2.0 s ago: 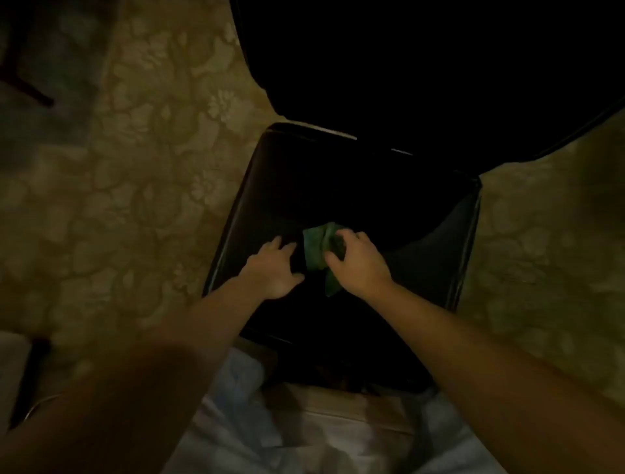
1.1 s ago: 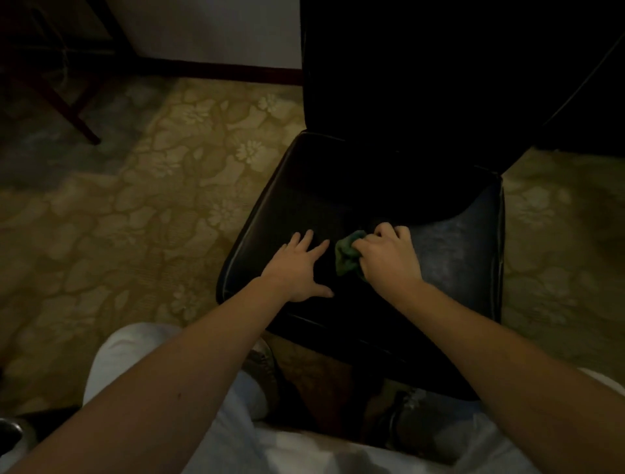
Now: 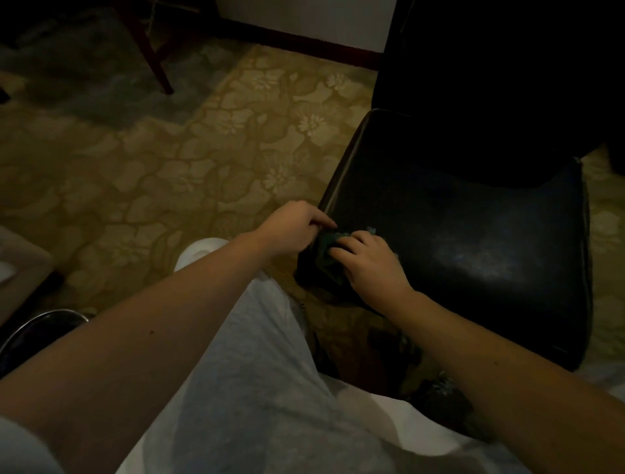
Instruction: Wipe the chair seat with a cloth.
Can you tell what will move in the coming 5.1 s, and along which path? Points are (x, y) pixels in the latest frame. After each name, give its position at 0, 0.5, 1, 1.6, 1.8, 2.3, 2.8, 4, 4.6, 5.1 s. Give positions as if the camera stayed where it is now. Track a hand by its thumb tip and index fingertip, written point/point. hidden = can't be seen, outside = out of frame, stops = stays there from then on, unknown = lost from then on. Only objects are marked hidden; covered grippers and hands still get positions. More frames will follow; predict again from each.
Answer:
green cloth: (338, 254) (350, 258) (349, 260) (353, 267) (348, 269) (344, 273) (348, 275) (388, 286) (376, 293) (389, 301)
left hand: (314, 222)/(333, 225) (302, 233)/(334, 229) (304, 231)/(335, 228) (315, 248)/(340, 237) (311, 249)/(342, 241) (317, 249)/(345, 244) (318, 252)/(347, 242) (363, 286)/(377, 267) (357, 292)/(376, 279) (376, 304)/(392, 291)
right hand: (346, 271)/(332, 253) (335, 280)/(331, 258) (331, 278)/(321, 257) (336, 283)/(322, 258) (351, 290)/(333, 266) (348, 292)/(328, 271) (356, 294)/(331, 274) (448, 289)/(434, 259) (451, 284)/(429, 258) (440, 285)/(424, 257)

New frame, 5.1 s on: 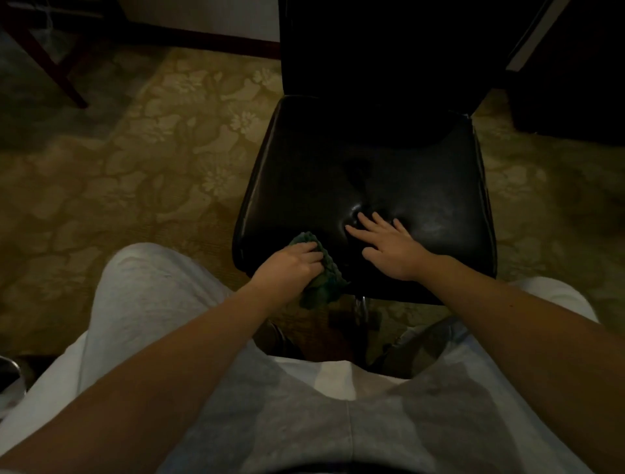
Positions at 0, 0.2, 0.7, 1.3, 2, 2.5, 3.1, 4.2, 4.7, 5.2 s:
green cloth: (320, 271) (309, 266) (327, 271) (322, 270) (313, 249) (308, 232) (304, 219) (301, 223) (299, 227) (295, 220)
black leather swivel chair: (373, 159) (373, 159) (373, 159) (376, 164) (379, 164) (380, 165) (388, 168) (393, 167) (395, 173) (395, 173)
left hand: (309, 276)/(322, 262) (293, 274)/(309, 262) (310, 284)/(325, 268) (305, 279)/(320, 266) (297, 253)/(306, 229) (290, 238)/(289, 229) (290, 229)/(288, 222) (286, 232)/(285, 230) (288, 239)/(287, 234) (280, 232)/(279, 223)
right hand: (363, 247)/(346, 224) (375, 239)/(361, 218) (378, 239)/(365, 218) (369, 239)/(358, 216) (357, 241)/(347, 216) (358, 244)/(347, 218) (360, 246)/(347, 220) (344, 245)/(336, 216) (336, 243)/(330, 214) (334, 242)/(329, 213)

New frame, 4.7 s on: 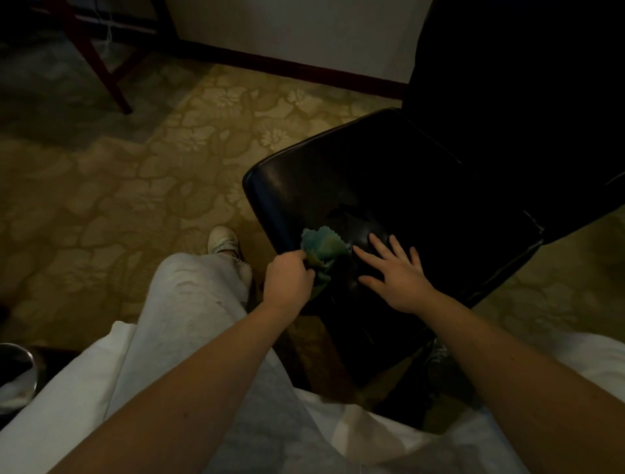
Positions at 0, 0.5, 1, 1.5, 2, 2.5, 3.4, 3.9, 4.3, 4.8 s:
green cloth: (322, 254) (319, 246) (329, 257) (332, 258) (327, 250) (330, 256) (331, 272) (334, 285) (321, 257) (327, 269)
left hand: (310, 265)/(309, 260) (302, 258)/(302, 248) (323, 259)/(310, 261) (329, 265)/(319, 261) (329, 264)/(317, 251) (322, 272)/(334, 252) (327, 284)/(332, 267) (332, 292)/(335, 276) (317, 265)/(323, 251) (320, 273)/(328, 263)

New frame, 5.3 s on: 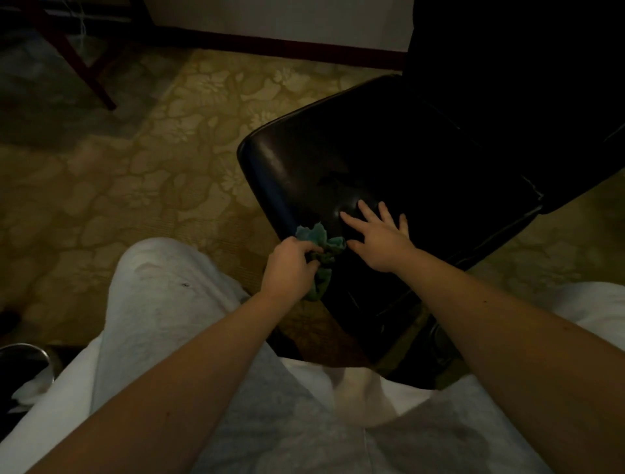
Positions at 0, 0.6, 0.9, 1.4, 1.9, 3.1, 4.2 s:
green cloth: (318, 253) (313, 247) (319, 252) (306, 248) (303, 236) (296, 239) (280, 246)
left hand: (316, 259)/(321, 247) (310, 249)/(313, 238) (313, 253)/(319, 243) (302, 251)/(307, 243) (297, 238)/(302, 226) (288, 240)/(293, 227) (277, 248)/(279, 235)
right hand: (346, 239)/(343, 209) (358, 252)/(352, 223) (359, 252)/(353, 222) (342, 245)/(341, 216) (343, 251)/(342, 217) (335, 249)/(334, 211) (322, 239)/(323, 205)

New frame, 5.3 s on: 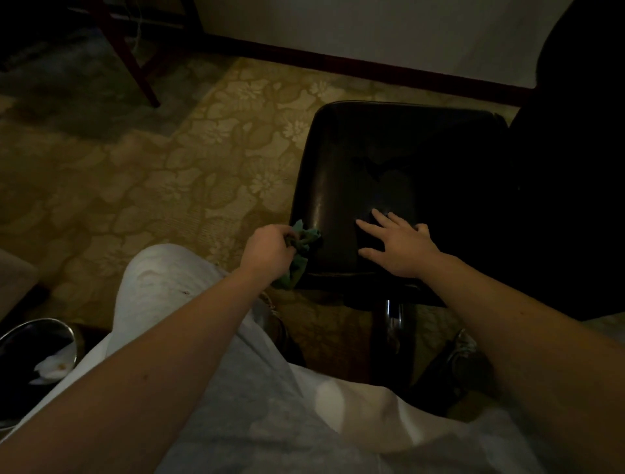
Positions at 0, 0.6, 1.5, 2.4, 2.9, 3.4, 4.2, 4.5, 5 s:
green cloth: (298, 248) (307, 262) (311, 262) (338, 263) (337, 258) (347, 258) (356, 253) (361, 253) (355, 251)
left hand: (291, 243)/(296, 231) (299, 261)/(303, 247) (306, 263)/(306, 250) (338, 262)/(337, 248) (333, 257)/(334, 243) (342, 256)/(348, 243) (349, 252)/(354, 239) (355, 251)/(358, 239) (351, 251)/(353, 238)
right hand: (358, 248)/(358, 216) (366, 250)/(369, 218) (370, 250)/(378, 219) (404, 252)/(407, 230) (401, 252)/(405, 227) (403, 252)/(413, 222) (402, 251)/(416, 219) stops

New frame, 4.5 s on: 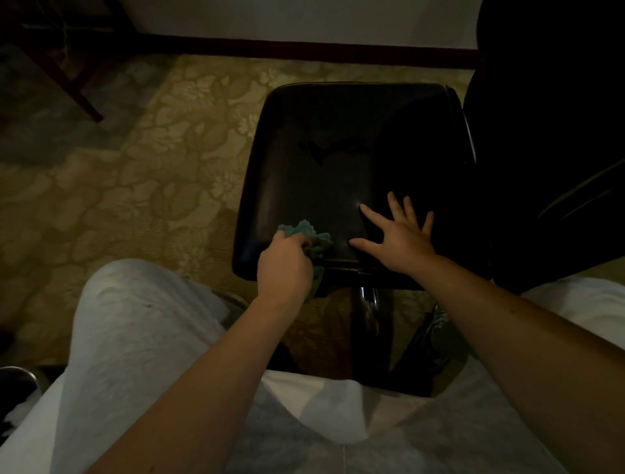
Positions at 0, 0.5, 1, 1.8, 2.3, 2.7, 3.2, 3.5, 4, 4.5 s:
green cloth: (311, 248) (304, 248) (308, 250) (307, 246) (308, 248) (334, 249) (315, 247) (336, 248) (324, 247) (330, 249)
left hand: (303, 248)/(306, 234) (299, 249)/(301, 234) (302, 250)/(305, 236) (304, 245)/(303, 228) (303, 247)/(304, 230) (330, 249)/(328, 231) (310, 248)/(308, 233) (333, 250)/(329, 233) (322, 248)/(318, 233) (327, 249)/(324, 233)
right hand: (351, 238)/(365, 203) (350, 238)/(364, 204) (350, 238)/(364, 204) (343, 235)/(360, 202) (344, 237)/(360, 203) (352, 239)/(362, 202) (347, 239)/(363, 203) (354, 239)/(364, 202) (367, 243)/(369, 209) (366, 243)/(369, 209)

